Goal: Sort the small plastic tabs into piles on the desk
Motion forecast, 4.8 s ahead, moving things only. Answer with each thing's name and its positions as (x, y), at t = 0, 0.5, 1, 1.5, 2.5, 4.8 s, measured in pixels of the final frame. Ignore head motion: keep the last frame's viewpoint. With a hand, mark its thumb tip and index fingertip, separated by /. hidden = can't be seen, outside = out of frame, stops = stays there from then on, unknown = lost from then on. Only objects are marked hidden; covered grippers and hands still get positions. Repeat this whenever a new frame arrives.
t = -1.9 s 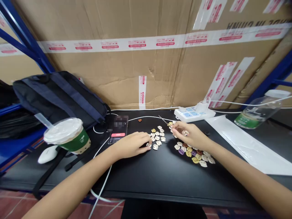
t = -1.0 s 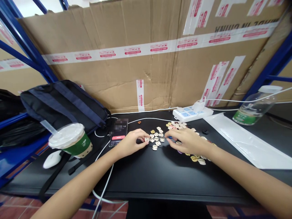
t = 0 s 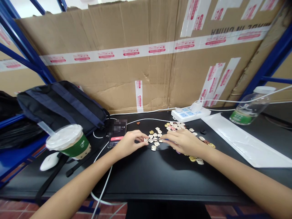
left hand: (149, 144)/(150, 140) (150, 145)/(150, 140) (150, 145)/(150, 141) (152, 151)/(153, 147) (145, 147)/(150, 146) unknown

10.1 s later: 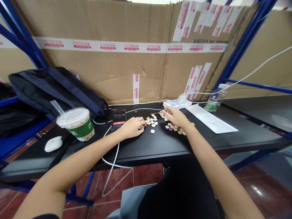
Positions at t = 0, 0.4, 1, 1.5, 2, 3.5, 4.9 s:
thin blue-handled metal tool: (161, 112) (164, 113) (163, 117) (162, 116) (160, 117) (157, 119) (159, 116)
small cream plastic tab: (152, 131) (152, 132) (150, 130) (145, 125) stops
left hand: (143, 127)/(146, 128) (153, 136)/(156, 133) (152, 133)/(151, 130) (148, 127)/(148, 124) stops
right hand: (164, 112)/(165, 114) (163, 113)/(167, 116) (162, 117)/(165, 118) (159, 118)/(160, 120) (158, 119)/(159, 120) (157, 120)/(160, 121) (159, 116)/(160, 119)

